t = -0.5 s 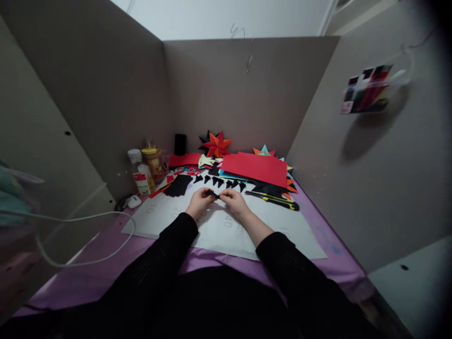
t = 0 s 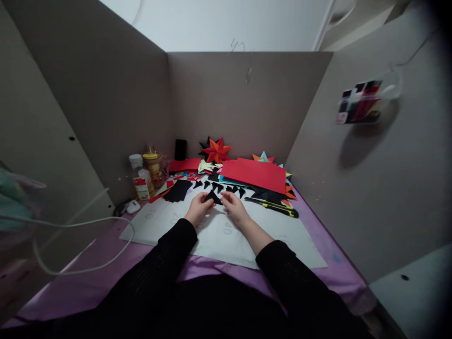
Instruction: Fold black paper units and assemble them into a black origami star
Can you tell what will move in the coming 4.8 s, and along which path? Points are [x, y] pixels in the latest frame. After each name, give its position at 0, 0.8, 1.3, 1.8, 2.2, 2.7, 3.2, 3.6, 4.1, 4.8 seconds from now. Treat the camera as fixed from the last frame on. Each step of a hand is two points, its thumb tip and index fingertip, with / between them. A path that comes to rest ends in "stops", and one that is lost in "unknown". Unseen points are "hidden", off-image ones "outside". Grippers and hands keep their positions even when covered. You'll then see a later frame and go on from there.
left hand: [215, 200]/[212, 197] [216, 203]/[214, 200] [218, 204]/[214, 200] [218, 204]/[214, 200] [219, 205]/[216, 202] [218, 204]/[214, 201] [219, 202]/[218, 202] [216, 201]/[216, 201] [219, 206]/[220, 207] [215, 201]/[216, 202]
right hand: [222, 200]/[220, 195] [222, 203]/[218, 202] [222, 201]/[224, 199] [221, 201]/[222, 199] [221, 202]/[223, 200] [221, 202]/[221, 202] [222, 202]/[220, 203] [223, 199]/[222, 201] [221, 208]/[220, 207] [220, 205]/[221, 206]

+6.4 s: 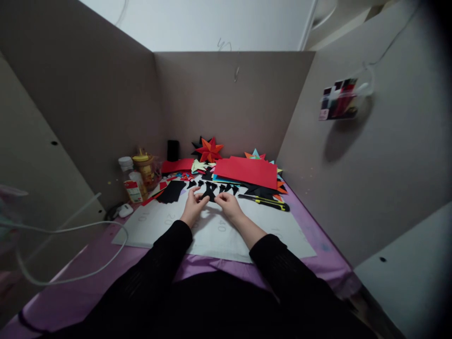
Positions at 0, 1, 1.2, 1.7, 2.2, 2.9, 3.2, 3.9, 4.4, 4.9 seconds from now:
black paper origami unit: [209, 195] [217, 196] [217, 196] [216, 194] [215, 194] [222, 193] [218, 195] [216, 194] [214, 197] [214, 199]
left hand: [209, 198]/[201, 189] [213, 203]/[210, 199] [213, 202]/[209, 200] [210, 202]/[213, 200] [212, 201]/[208, 201] [215, 208]/[212, 202] [216, 205]/[214, 207] [213, 202]/[211, 208] [211, 200]/[210, 205] [213, 203]/[210, 204]

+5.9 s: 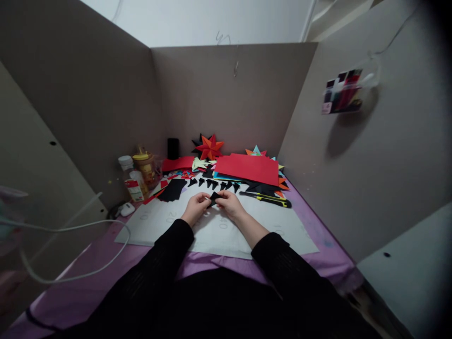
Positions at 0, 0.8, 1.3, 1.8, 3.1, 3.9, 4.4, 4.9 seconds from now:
right hand: [216, 201]/[216, 198] [216, 199]/[218, 197] [219, 192]/[216, 191] [215, 202]/[215, 203] [216, 197]/[218, 195] [217, 198]/[223, 191] [213, 202]/[216, 193] [218, 197]/[217, 194]

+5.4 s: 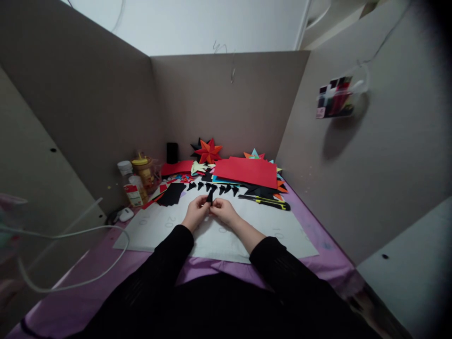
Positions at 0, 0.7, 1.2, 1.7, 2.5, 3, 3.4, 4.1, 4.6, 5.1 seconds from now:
black paper origami unit: [210, 197] [213, 200] [214, 201] [216, 201] [213, 197] [212, 197] [213, 197] [211, 201] [213, 202] [213, 206]
left hand: [211, 203]/[211, 196] [209, 200]/[208, 199] [209, 201]/[209, 199] [213, 205]/[214, 199] [210, 201]/[210, 201] [208, 200]/[207, 199] [209, 201]/[208, 198] [210, 202]/[210, 200] [211, 200]/[213, 200] [212, 204]/[215, 205]
right hand: [210, 207]/[214, 209] [217, 200]/[216, 201] [216, 201]/[214, 198] [218, 196]/[223, 202] [217, 199]/[220, 196] [217, 197]/[220, 197] [219, 196]/[222, 197] [215, 200]/[216, 198] [216, 200]/[216, 200] [214, 204]/[215, 206]

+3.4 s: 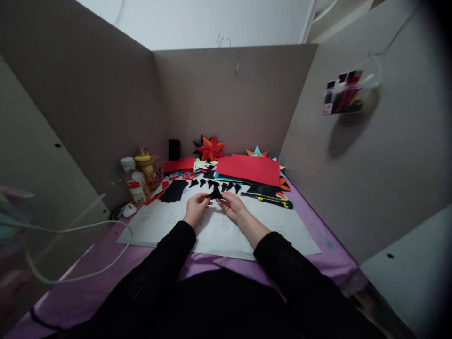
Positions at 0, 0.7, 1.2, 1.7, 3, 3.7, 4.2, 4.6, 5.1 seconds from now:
black paper origami unit: [215, 194] [213, 198] [215, 199] [215, 203] [213, 201] [213, 200] [212, 203] [214, 197] [221, 197]
left hand: [211, 197]/[210, 195] [213, 199]/[212, 197] [213, 197]/[215, 197] [214, 201]/[217, 202] [217, 207]/[213, 198] [210, 197]/[210, 202] [212, 199]/[211, 204] [212, 199]/[210, 201] [199, 183]/[199, 186]
right hand: [221, 193]/[224, 194] [217, 197]/[218, 195] [218, 197]/[218, 197] [217, 201]/[217, 203] [218, 201]/[218, 202] [219, 200]/[219, 202] [214, 201]/[214, 203] [218, 198]/[219, 201] [222, 193]/[222, 195]

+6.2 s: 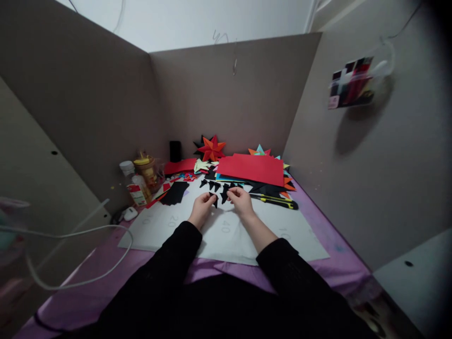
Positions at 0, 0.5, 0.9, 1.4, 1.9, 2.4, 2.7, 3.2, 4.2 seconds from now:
black paper origami unit: [225, 194] [222, 195] [222, 196] [220, 197] [219, 199] [220, 202] stops
black paper origami unit: [214, 200] [217, 204] [219, 204] [217, 204] [216, 206] [216, 208] stops
right hand: [227, 192]/[228, 192] [226, 195]/[227, 198] [225, 197]/[226, 199] [223, 198]/[225, 200] [220, 200]/[223, 202] [220, 201]/[223, 206] stops

